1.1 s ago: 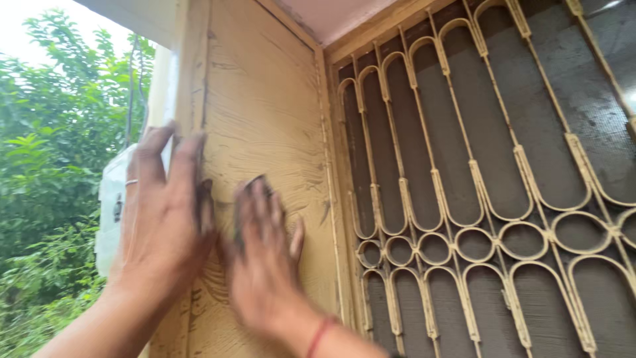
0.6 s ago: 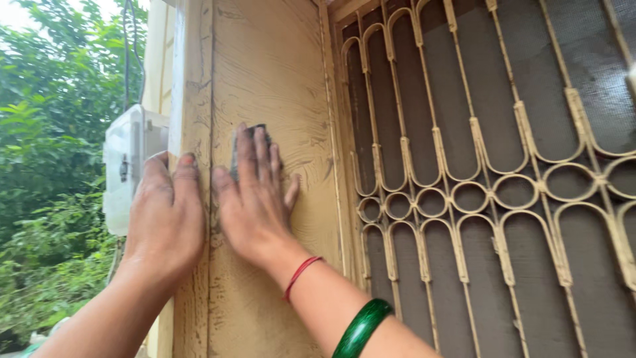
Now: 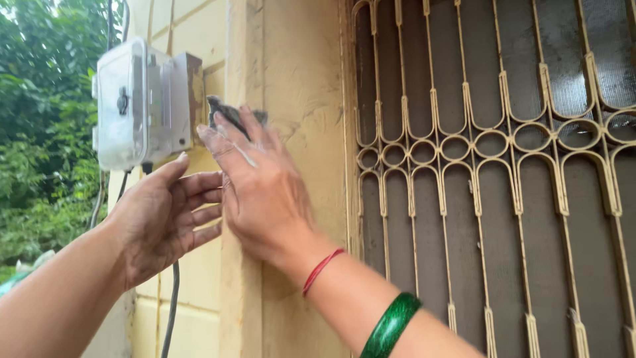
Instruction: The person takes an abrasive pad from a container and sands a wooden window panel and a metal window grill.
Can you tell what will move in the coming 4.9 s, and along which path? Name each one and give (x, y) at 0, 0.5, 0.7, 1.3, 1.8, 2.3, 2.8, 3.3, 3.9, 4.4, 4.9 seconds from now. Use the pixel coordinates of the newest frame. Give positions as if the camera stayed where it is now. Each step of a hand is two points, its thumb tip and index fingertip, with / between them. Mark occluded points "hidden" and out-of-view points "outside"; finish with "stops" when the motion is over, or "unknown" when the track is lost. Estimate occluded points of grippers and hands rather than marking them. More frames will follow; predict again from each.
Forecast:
dark gray abrasive pad: (233, 118) (210, 269) (228, 237) outside outside outside outside outside outside outside outside
tan wooden window shutter: (288, 134) (273, 184) (284, 197) (270, 250) (269, 289) (280, 326) (281, 334) outside outside (288, 332) (281, 295)
left hand: (183, 158)/(221, 179) (156, 200)/(226, 233) (162, 213)/(235, 246) (198, 294)/(220, 329) outside outside outside outside outside outside outside
right hand: (234, 160)/(205, 105) (218, 340)/(202, 296) (230, 323)/(218, 274) outside outside outside outside outside outside outside outside

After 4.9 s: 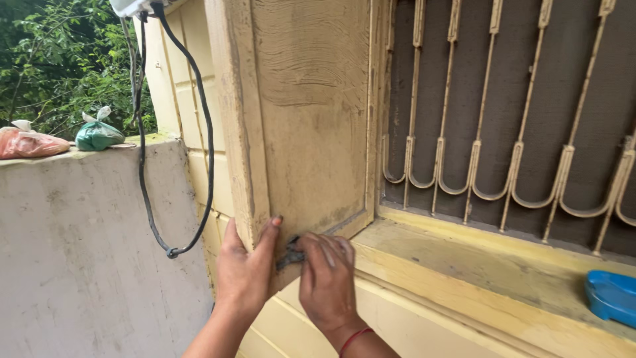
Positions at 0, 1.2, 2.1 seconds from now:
dark gray abrasive pad: (291, 256) (291, 255) (343, 298)
tan wooden window shutter: (298, 94) (297, 124) (309, 132)
left hand: (275, 221)/(260, 219) (270, 227)/(254, 220) (294, 253)/(333, 202)
right hand: (309, 261)/(302, 244) (307, 247)/(305, 239) (356, 268)/(345, 280)

